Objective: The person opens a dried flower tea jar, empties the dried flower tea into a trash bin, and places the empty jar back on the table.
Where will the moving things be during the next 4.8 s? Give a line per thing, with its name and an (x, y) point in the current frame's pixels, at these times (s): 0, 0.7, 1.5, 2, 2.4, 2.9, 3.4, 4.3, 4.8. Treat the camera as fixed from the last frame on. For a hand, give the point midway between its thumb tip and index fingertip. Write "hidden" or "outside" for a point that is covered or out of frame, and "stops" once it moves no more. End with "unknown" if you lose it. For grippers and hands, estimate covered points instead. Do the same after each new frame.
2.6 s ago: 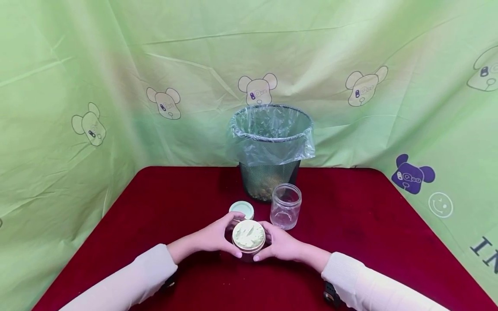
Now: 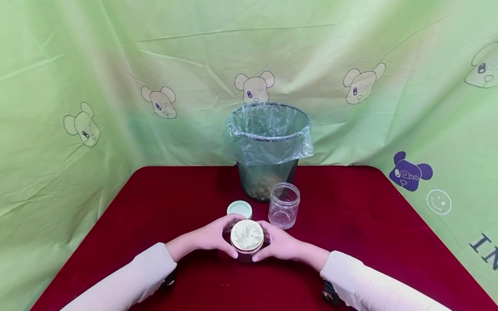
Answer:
gold metal jar lid: (247, 235) (247, 235) (247, 235) (247, 235) (247, 235) (247, 234) (247, 234) (241, 217) (228, 199)
left hand: (247, 238) (248, 240) (250, 243) (247, 238) (249, 239) (249, 239) (249, 238) (243, 221) (230, 203)

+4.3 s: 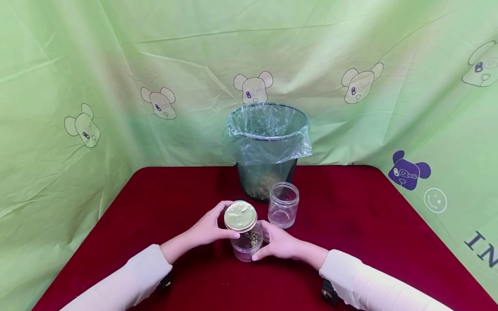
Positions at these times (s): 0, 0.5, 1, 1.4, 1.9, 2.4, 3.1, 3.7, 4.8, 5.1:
gold metal jar lid: (240, 216) (228, 198) (220, 194) (217, 196) (217, 197) (220, 197) stops
left hand: (242, 221) (230, 203) (221, 198) (218, 199) (219, 200) (221, 201) (222, 203) (221, 204) (221, 179) (221, 167)

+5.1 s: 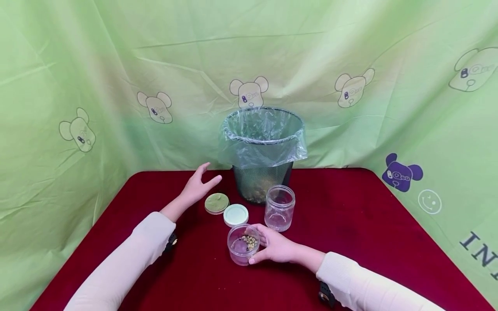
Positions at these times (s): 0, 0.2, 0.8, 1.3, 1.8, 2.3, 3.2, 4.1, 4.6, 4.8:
short clear plastic tea jar: (244, 245) (244, 245) (243, 245) (246, 243) (253, 235) (274, 211) (313, 162) (324, 115) (314, 103) (313, 99)
left hand: (218, 170) (218, 157) (229, 127) (234, 125) stops
right hand: (252, 247) (252, 247) (252, 248) (255, 246) (261, 237) (284, 213) (322, 166) (331, 118) (321, 107) (321, 103)

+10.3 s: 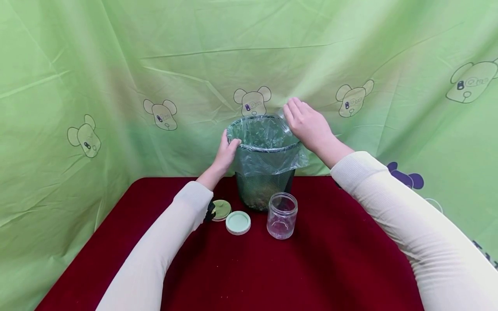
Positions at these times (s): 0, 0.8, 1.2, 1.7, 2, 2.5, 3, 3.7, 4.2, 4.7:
short clear plastic tea jar: (292, 118) (291, 118) (290, 119) (287, 119) (285, 118) (285, 115) (283, 117) (282, 120) (284, 118) (290, 114)
right hand: (297, 110) (291, 111) (288, 113) (282, 116) (279, 118) (281, 122) (280, 124) (278, 126) (280, 120) (287, 108)

